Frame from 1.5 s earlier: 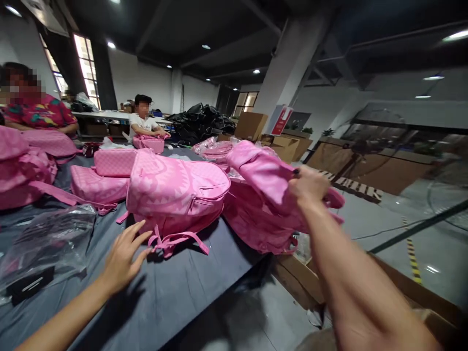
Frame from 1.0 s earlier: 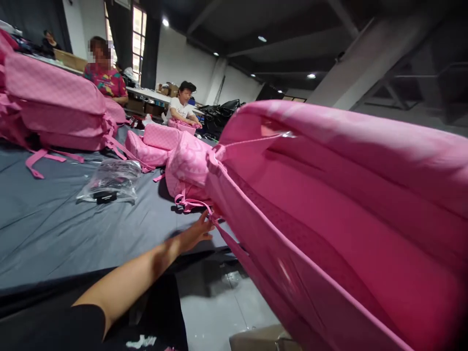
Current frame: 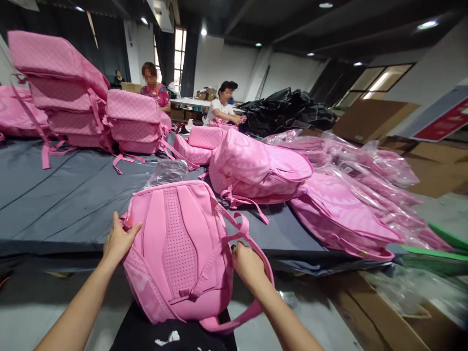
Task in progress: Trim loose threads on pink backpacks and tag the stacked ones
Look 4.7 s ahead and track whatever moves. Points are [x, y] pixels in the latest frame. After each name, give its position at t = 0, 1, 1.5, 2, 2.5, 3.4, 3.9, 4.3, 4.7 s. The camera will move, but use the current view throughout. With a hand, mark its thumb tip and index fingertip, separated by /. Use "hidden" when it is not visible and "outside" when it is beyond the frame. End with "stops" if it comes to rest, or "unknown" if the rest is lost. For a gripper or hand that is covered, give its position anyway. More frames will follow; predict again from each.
pink backpack: [179, 252] [194, 235] [189, 230] [187, 226] [188, 226] [189, 225] [193, 224] [211, 218] [227, 269]
green pen-shaped thread trimmer: [235, 248] [231, 256] [246, 239] [241, 236] [242, 236] [217, 253] [225, 246] [264, 242] [246, 253]
left hand: [144, 222]/[124, 215] [210, 200]/[202, 196] [220, 234]/[215, 228] [219, 230]/[214, 229] [217, 229]/[213, 226] [215, 225]/[213, 222] [212, 224]/[209, 216] [233, 233]/[213, 226] [214, 237]/[213, 238]
right hand: [226, 251]/[222, 250] [240, 241]/[225, 249] [236, 230]/[234, 233] [229, 228]/[228, 232] [228, 227]/[227, 232] [215, 255]/[211, 237] [220, 244]/[216, 239] [248, 243]/[246, 243] [242, 256]/[233, 241]

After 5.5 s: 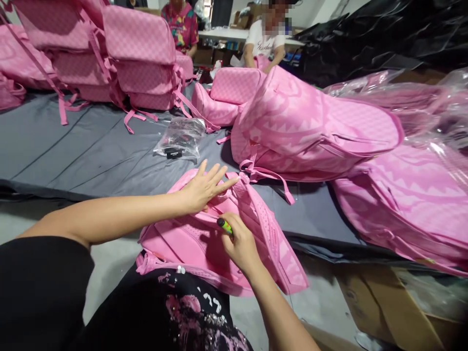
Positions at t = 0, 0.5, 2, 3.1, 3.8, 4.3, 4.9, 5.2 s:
pink backpack: [216, 234] [214, 228] [212, 217] [213, 215] [210, 214] [211, 214] [215, 217] [218, 218]
green pen-shaped thread trimmer: [225, 226] [213, 217] [225, 208] [223, 208] [221, 206] [223, 207] [219, 208] [209, 203]
left hand: [209, 207]/[236, 180] [213, 195]/[229, 173] [212, 190]/[225, 171] [210, 190]/[224, 171] [211, 190]/[223, 170] [211, 189]/[223, 170] [198, 192]/[212, 166] [193, 192]/[211, 165]
right hand: [228, 234]/[217, 219] [226, 225]/[211, 213] [215, 207]/[214, 201] [215, 203]/[214, 199] [214, 202]/[213, 200] [216, 202]/[216, 200] [211, 203]/[209, 199] [203, 199]/[201, 196]

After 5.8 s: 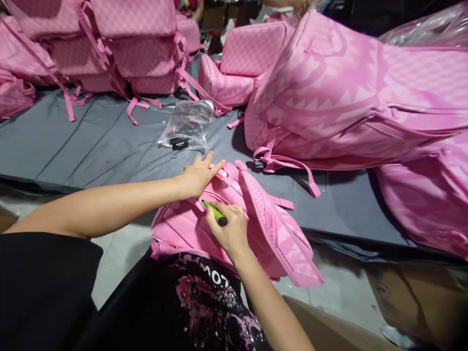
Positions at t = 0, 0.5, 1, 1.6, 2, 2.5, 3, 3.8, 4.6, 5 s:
green pen-shaped thread trimmer: [215, 213] [219, 206] [209, 207] [201, 202] [198, 198] [202, 199] [205, 198] [206, 200] [201, 194] [199, 194]
left hand: [198, 192]/[223, 161] [195, 184]/[220, 155] [188, 186]/[205, 153] [187, 183]/[204, 151] [187, 182]/[204, 152] stops
right hand: [209, 209]/[206, 206] [214, 203]/[212, 199] [202, 204]/[199, 200] [193, 201]/[192, 192] [194, 198]/[191, 190] [195, 197]/[192, 188] [194, 202]/[197, 191] [203, 197]/[196, 192] [197, 195]/[193, 190] [198, 196]/[193, 191]

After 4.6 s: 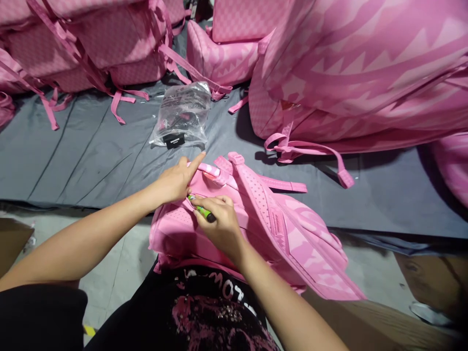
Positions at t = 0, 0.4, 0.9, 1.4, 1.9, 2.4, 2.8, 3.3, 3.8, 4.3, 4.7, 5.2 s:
pink backpack: [245, 227] [243, 227] [242, 229] [241, 230] [244, 237] [232, 234] [232, 234] [232, 234] [232, 234] [228, 244] [226, 235] [227, 232]
green pen-shaped thread trimmer: [203, 210] [201, 210] [207, 216] [206, 216] [205, 210] [214, 211] [257, 226] [289, 272] [267, 247] [263, 210] [213, 218] [193, 220]
black card tag: hidden hidden hidden hidden hidden hidden [166, 132] [168, 143] [167, 133] [223, 193] hidden hidden
left hand: [188, 190]/[203, 156] [188, 189]/[202, 155] [189, 189]/[202, 156] [187, 189]/[201, 156] [188, 191]/[201, 157] [178, 148]/[176, 142] [162, 133]/[161, 140] [177, 147]/[173, 144] [165, 132]/[169, 138] [179, 202]/[181, 170] [179, 227]/[169, 192] [181, 224]/[170, 194]
right hand: [199, 211]/[192, 206] [199, 212]/[193, 207] [202, 212]/[194, 206] [202, 213]/[196, 206] [199, 213]/[194, 206] [211, 212]/[208, 204] [245, 218]/[241, 208] [270, 256]/[260, 250] [259, 231]/[255, 217] [232, 205]/[231, 201] [217, 216]/[213, 219] [193, 220]/[200, 222]

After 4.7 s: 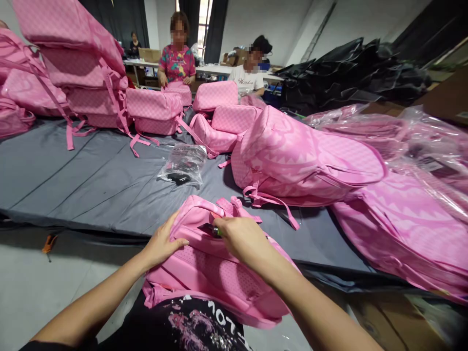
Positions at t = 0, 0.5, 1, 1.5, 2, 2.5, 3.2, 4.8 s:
pink backpack: [216, 263] [216, 261] [213, 260] [210, 259] [210, 264] [221, 260] [229, 259] [211, 253]
green pen-shaped thread trimmer: [217, 231] [199, 236] [191, 229] [188, 221] [194, 228] [203, 260] [196, 248] hidden
left hand: [188, 240]/[181, 211] [187, 240]/[181, 214] [183, 239]/[178, 215] [182, 239]/[177, 213] [183, 243]/[176, 215] [175, 251]/[173, 235] [170, 254]/[177, 250] [171, 248]/[163, 219]
right hand: [221, 229]/[217, 233] [200, 235]/[203, 239] [182, 235]/[189, 236] [188, 228]/[188, 229] [189, 234]/[192, 235] [204, 266]/[188, 254] [190, 251]/[196, 253] [181, 244]/[182, 244]

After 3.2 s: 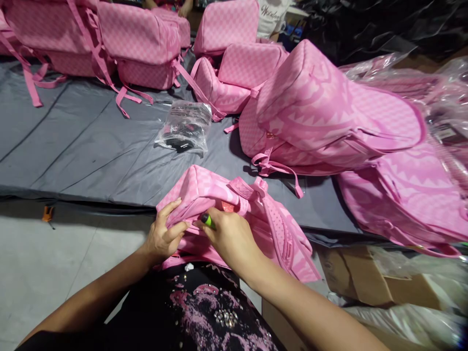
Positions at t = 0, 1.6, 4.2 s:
pink backpack: [234, 226] [198, 231] outside
pink backpack: [402, 193] [402, 193] [447, 194]
left hand: [179, 227]/[188, 224] [178, 220]/[169, 191] [344, 123]/[388, 103]
right hand: [202, 224]/[208, 226] [192, 217]/[191, 216] [454, 213]/[428, 207]

